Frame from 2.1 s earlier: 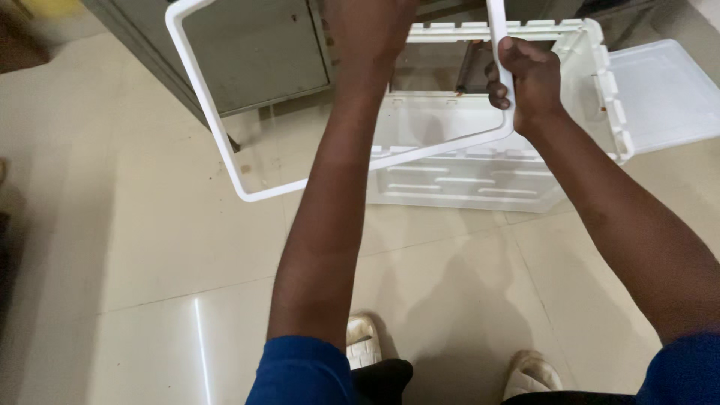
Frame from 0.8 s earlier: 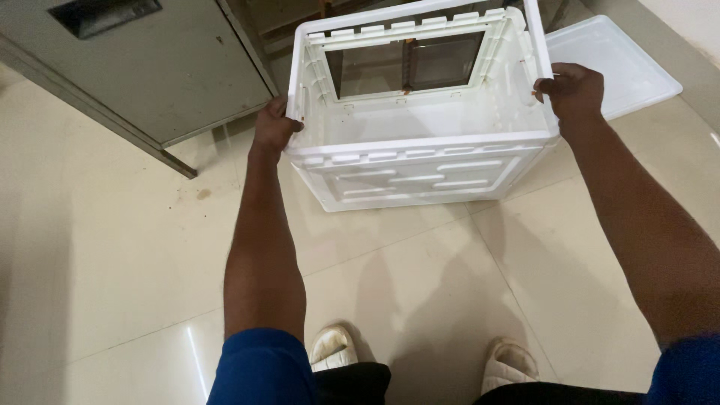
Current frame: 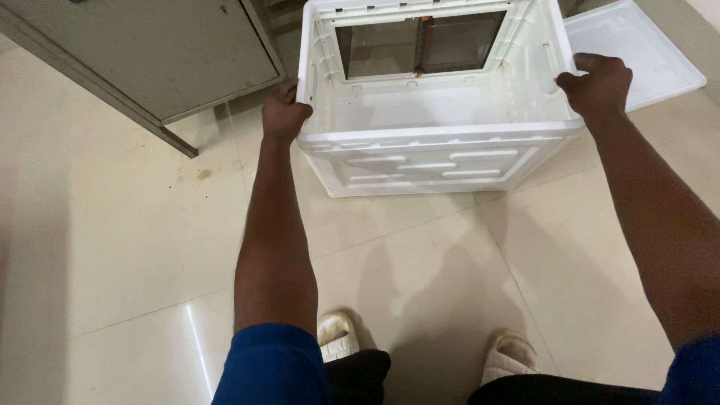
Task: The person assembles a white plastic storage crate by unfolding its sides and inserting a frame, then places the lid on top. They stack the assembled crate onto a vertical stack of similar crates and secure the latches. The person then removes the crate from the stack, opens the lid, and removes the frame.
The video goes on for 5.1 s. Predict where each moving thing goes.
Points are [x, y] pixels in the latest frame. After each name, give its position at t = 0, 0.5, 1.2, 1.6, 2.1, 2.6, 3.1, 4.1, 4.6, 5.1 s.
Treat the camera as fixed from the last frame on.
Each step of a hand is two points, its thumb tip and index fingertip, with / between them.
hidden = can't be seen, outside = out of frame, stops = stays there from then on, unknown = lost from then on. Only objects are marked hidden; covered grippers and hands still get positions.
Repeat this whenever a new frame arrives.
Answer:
white rectangular plastic frame: [435, 63] [436, 67] [413, 66] [416, 65] [417, 71] [421, 73] [422, 69] [421, 73] [415, 70] [407, 70]
left hand: [306, 110]/[302, 81] [308, 107]/[297, 85] [292, 111]/[284, 86] [294, 113]/[279, 81] [298, 117]/[282, 83] [295, 117]/[284, 88] [296, 114]/[284, 82] [298, 112]/[284, 87] [295, 113]/[282, 90] [288, 113]/[278, 93]
right hand: [560, 76]/[573, 71] [555, 78]/[565, 71] [538, 70]/[553, 45] [537, 77]/[549, 59] [536, 94]/[550, 86] [540, 98]/[550, 86] [545, 98]/[555, 89] [545, 87]/[562, 45] [539, 88]/[559, 46] [535, 100]/[553, 105]

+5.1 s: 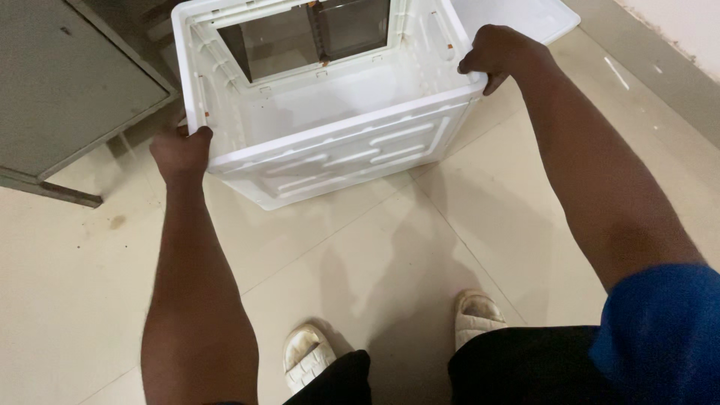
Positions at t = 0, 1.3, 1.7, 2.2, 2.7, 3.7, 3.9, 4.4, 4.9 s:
white plastic storage crate: [328, 92] [330, 98] [339, 99] [334, 109] [370, 130] [369, 125] [384, 122] [387, 123] [341, 126]
white rectangular plastic frame: [326, 61] [330, 63] [345, 60] [350, 71] [391, 97] [387, 92] [407, 87] [400, 95] [362, 97]
left hand: [205, 132]/[188, 111] [208, 152]/[205, 138] [221, 121]/[220, 141] [210, 115]/[222, 143] [236, 102]/[223, 106] [231, 101]/[209, 93] [246, 100]/[234, 101] [236, 103]/[230, 107] [230, 123]/[220, 127]
right hand: [464, 71]/[482, 72] [466, 79]/[483, 82] [389, 113]/[385, 99] [385, 152]/[383, 144] [417, 164]/[421, 162] [356, 250]/[329, 244] [375, 253]/[356, 240] [303, 232]/[301, 205] [318, 243]/[311, 224]

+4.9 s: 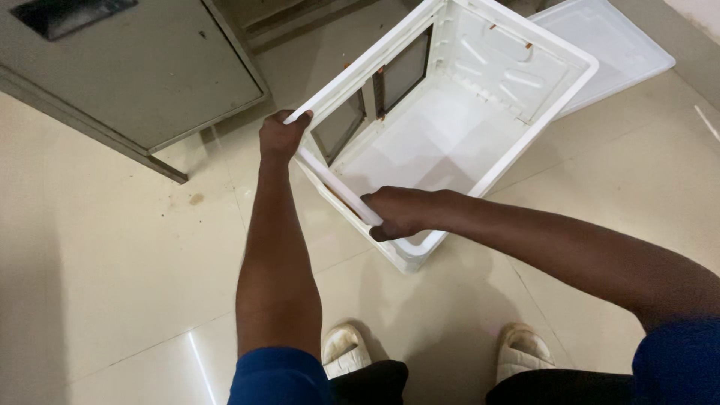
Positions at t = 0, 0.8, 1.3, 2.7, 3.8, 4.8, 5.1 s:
white plastic storage crate: [433, 129] [377, 120] [387, 113] [450, 114] [424, 100] [399, 97] [399, 97]
white rectangular plastic frame: [441, 110] [375, 93] [384, 84] [455, 81] [426, 64] [410, 70] [410, 70]
left hand: [313, 113]/[301, 116] [277, 118]/[268, 128] [294, 127]/[295, 142] [350, 112]/[352, 133] [290, 118]/[291, 130] [319, 116]/[305, 115] [374, 151]/[369, 157]
right hand: [375, 236]/[370, 218] [409, 216]/[394, 198] [367, 192]/[333, 175] [401, 167]/[409, 157] [455, 134]/[425, 119] [510, 110]/[525, 122] [494, 131]/[490, 141]

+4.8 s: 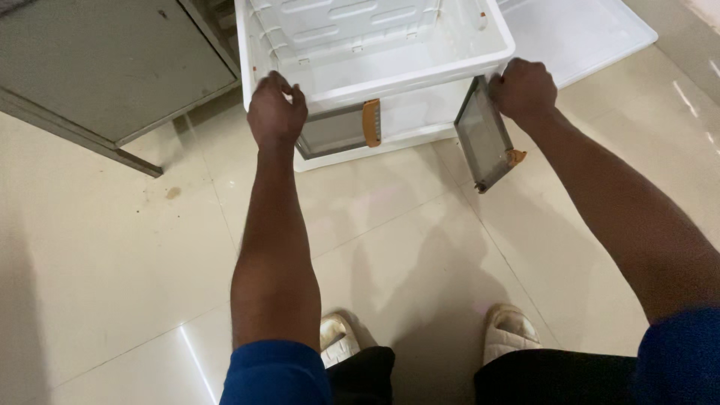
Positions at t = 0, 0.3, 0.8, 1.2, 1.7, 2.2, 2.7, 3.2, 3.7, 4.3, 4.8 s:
white plastic lid: [574, 32] [574, 32] [574, 32] [574, 32] [574, 32] outside outside outside outside outside outside
left hand: [299, 93]/[285, 93] [358, 126]/[352, 133] [445, 151]/[447, 125] [469, 159]/[462, 134] [460, 165]/[450, 150] [446, 171]/[439, 163] [447, 168]/[437, 167] [444, 147]/[434, 147] [505, 103]/[492, 119] [530, 45]/[527, 77] [466, 27]/[454, 36]
right hand: [491, 76]/[507, 88] [477, 99]/[473, 111] [458, 125]/[457, 115] [480, 123]/[478, 128] [503, 150]/[503, 133] [478, 150]/[489, 138] [511, 149]/[527, 140] [571, 82]/[589, 70] [561, 51]/[574, 27] outside outside

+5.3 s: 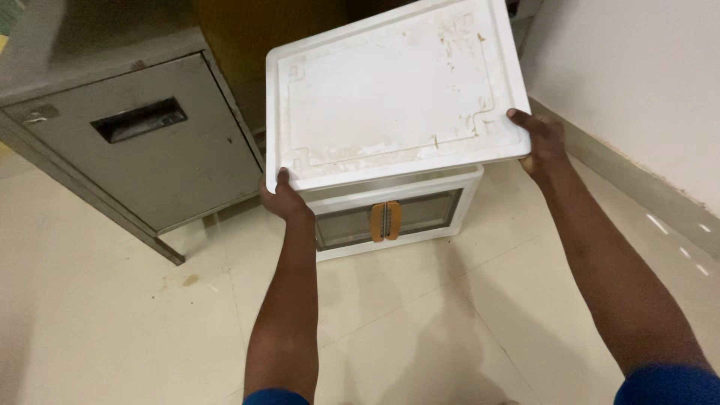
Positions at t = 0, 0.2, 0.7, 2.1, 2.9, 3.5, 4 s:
white plastic storage crate: [380, 197] [380, 197] [380, 197] [380, 197] [380, 197] [274, 180] [271, 96]
white plastic lid: [391, 99] [369, 121] [341, 143] [336, 165] [333, 169] [331, 168] [322, 148]
left hand: [281, 171]/[270, 167] [265, 186]/[255, 182] [244, 198]/[233, 200] [228, 218]/[229, 226] [228, 211]/[230, 201] [243, 210]/[229, 197] [240, 199]/[229, 177]
right hand: [510, 116]/[511, 113] [478, 139]/[486, 148] [440, 151]/[447, 151] [435, 158]/[442, 163] [421, 158]/[419, 139] [418, 162]/[427, 146] [408, 164]/[408, 146]

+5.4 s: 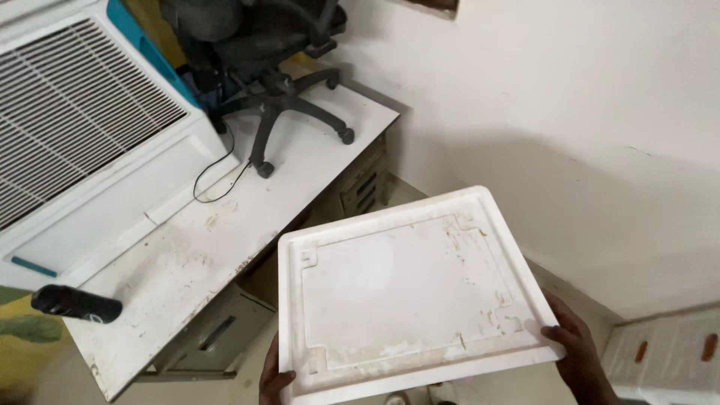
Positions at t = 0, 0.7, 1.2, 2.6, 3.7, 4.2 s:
white plastic storage crate: [414, 321] outside outside hidden hidden hidden
white plastic lid: [407, 295] outside outside hidden hidden hidden
left hand: [291, 377]/[287, 326] [489, 328]/[462, 247] outside unknown
right hand: [548, 333]/[538, 294] outside unknown

